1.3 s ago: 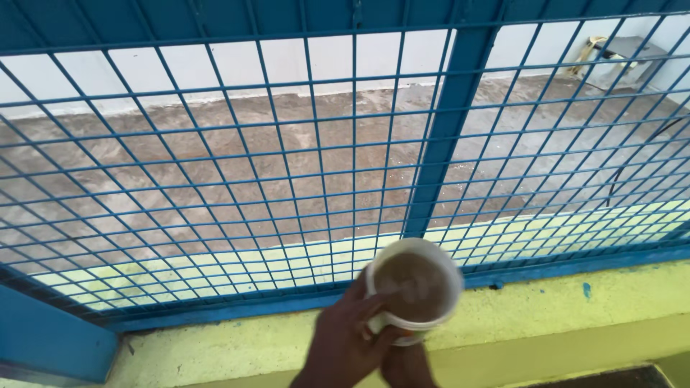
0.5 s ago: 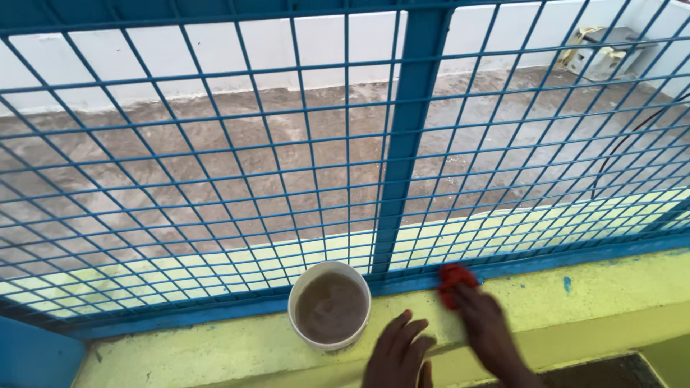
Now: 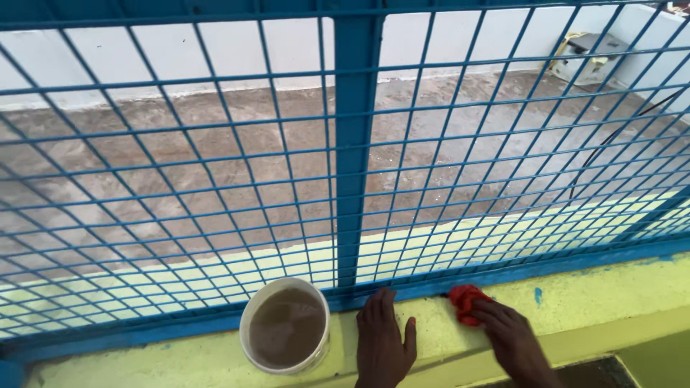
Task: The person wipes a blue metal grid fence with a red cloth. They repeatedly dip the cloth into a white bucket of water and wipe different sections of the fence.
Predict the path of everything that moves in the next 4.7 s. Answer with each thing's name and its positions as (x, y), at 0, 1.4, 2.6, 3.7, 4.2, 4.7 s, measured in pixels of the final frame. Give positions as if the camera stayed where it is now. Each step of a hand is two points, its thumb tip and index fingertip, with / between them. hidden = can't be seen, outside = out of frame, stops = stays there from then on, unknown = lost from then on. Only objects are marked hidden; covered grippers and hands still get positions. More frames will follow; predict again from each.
red cloth: (468, 303) (495, 280) (609, 274) (643, 249) (580, 255) (654, 250)
left hand: (411, 320)/(393, 292) (398, 312)/(394, 295) (520, 296)/(497, 278) (588, 288)/(569, 259) (601, 282)/(574, 256) (620, 285)/(594, 256)
right hand: (475, 326)/(464, 311) (496, 292)/(481, 280) (606, 283)/(594, 277) (644, 265)/(631, 250) (595, 282)/(584, 263) (657, 254)/(647, 250)

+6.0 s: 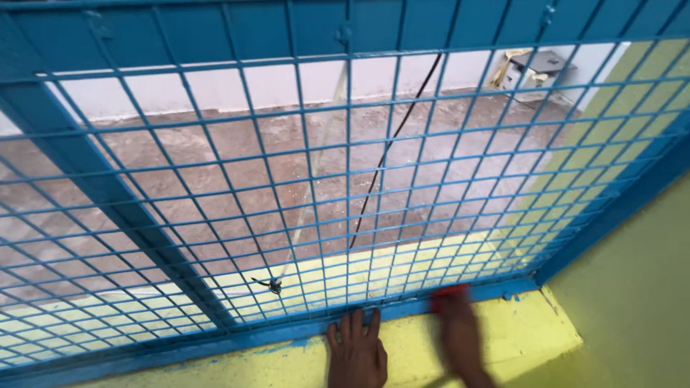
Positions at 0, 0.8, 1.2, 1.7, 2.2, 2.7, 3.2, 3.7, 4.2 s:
red cloth: (450, 297) (422, 301) (368, 316) (380, 311) (281, 323) (162, 372) (216, 361) (225, 348) (100, 371)
left hand: (382, 343)/(374, 309) (354, 345)/(346, 317) (234, 364)/(224, 342) (230, 374)/(219, 344) (196, 370)/(180, 340) outside/(76, 364) outside/(69, 365) outside/(56, 367) outside
right hand: (443, 302)/(434, 297) (425, 312)/(421, 301) (346, 325)/(344, 320) (369, 316)/(373, 311) (284, 338)/(279, 324) outside/(131, 385) (195, 373)/(185, 359) (227, 374)/(212, 353) outside/(90, 377)

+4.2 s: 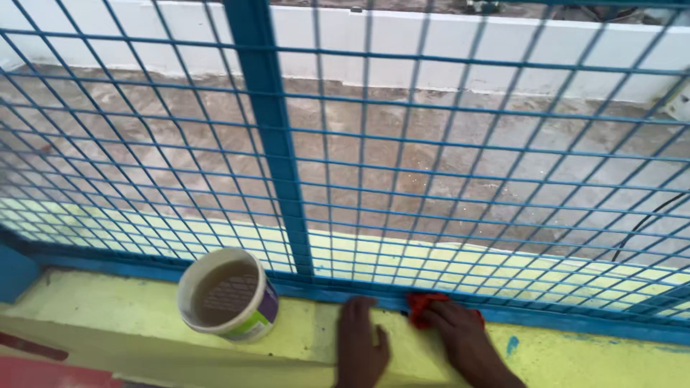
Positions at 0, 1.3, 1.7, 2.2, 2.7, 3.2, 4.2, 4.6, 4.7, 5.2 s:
red cloth: (434, 309) (365, 314) (362, 280) (205, 286) (188, 254) (196, 253) (211, 251) (229, 257) (221, 259) (231, 266)
left hand: (377, 327)/(366, 298) (319, 321)/(311, 292) (330, 348)/(334, 324) (191, 284)/(189, 260) (200, 280)/(212, 256) (194, 274)/(206, 240) (187, 256)/(205, 222) (224, 289)/(248, 253) (233, 287)/(250, 256) (240, 291)/(259, 285)
right hand: (439, 332)/(426, 312) (373, 340)/(360, 322) (373, 276)/(373, 247) (203, 308)/(207, 297) (193, 231)/(199, 226) (219, 300)/(220, 295) (211, 290)/(228, 265) (225, 259)/(240, 247) (224, 259)/(236, 257) (206, 261)/(209, 246)

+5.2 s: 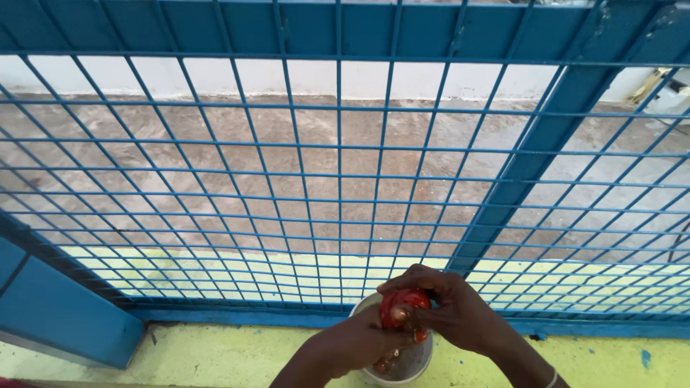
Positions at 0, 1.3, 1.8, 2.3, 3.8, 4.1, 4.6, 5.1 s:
red cloth: (404, 311) hidden hidden (431, 332) (582, 334) (631, 345) (663, 334) (625, 264)
left hand: (417, 338)/(419, 326) (401, 347)/(399, 329) (405, 346)/(382, 299) (438, 355)/(418, 314) (552, 264)/(542, 250) (547, 289)/(538, 277) (564, 249)/(557, 234) (520, 184)/(528, 152)
right hand: (397, 311)/(382, 292) (372, 279)/(362, 285) (375, 292)/(374, 298) (446, 353)/(444, 318) (629, 369)/(616, 361) (687, 375)/outside (680, 321)/outside (558, 270)/(533, 243)

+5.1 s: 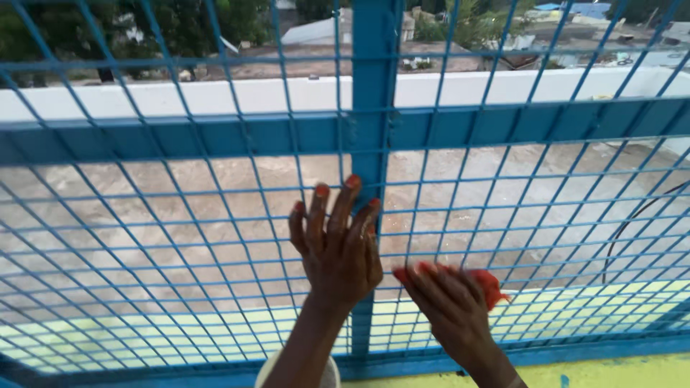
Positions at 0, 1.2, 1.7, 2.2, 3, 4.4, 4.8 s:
red cloth: (479, 288) (471, 339) (532, 309) (438, 348) (465, 225) (459, 223) outside
left hand: (370, 227)/(373, 200) (396, 239)/(398, 199) (494, 364)/(487, 332) (482, 342)/(485, 342) (375, 230)/(359, 217) (441, 223)/(419, 159) (524, 221)/(517, 169)
right hand: (435, 297)/(405, 275) (504, 343)/(490, 309) (570, 282)/(583, 261) (516, 373)/(523, 358) (402, 251)/(424, 203) (424, 264)/(418, 241) (612, 242)/(608, 215)

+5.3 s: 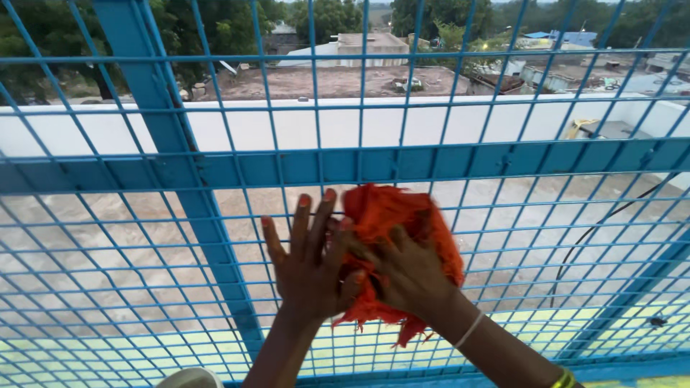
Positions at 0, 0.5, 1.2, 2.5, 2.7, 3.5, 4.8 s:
red cloth: (397, 257) (609, 265) (447, 249) (535, 259) outside (585, 297) (405, 321)
left hand: (367, 270)/(352, 215) (377, 263)/(361, 215) (370, 270)/(337, 210) (517, 272)/(497, 217) (505, 255)/(498, 214) (443, 276)/(435, 235) (302, 290)/(275, 240)
right hand: (376, 279)/(358, 239) (522, 283)/(533, 227) (408, 277)/(385, 252) (520, 285)/(488, 268) (636, 287)/(607, 276) (559, 301)/(512, 298) (401, 311)/(352, 322)

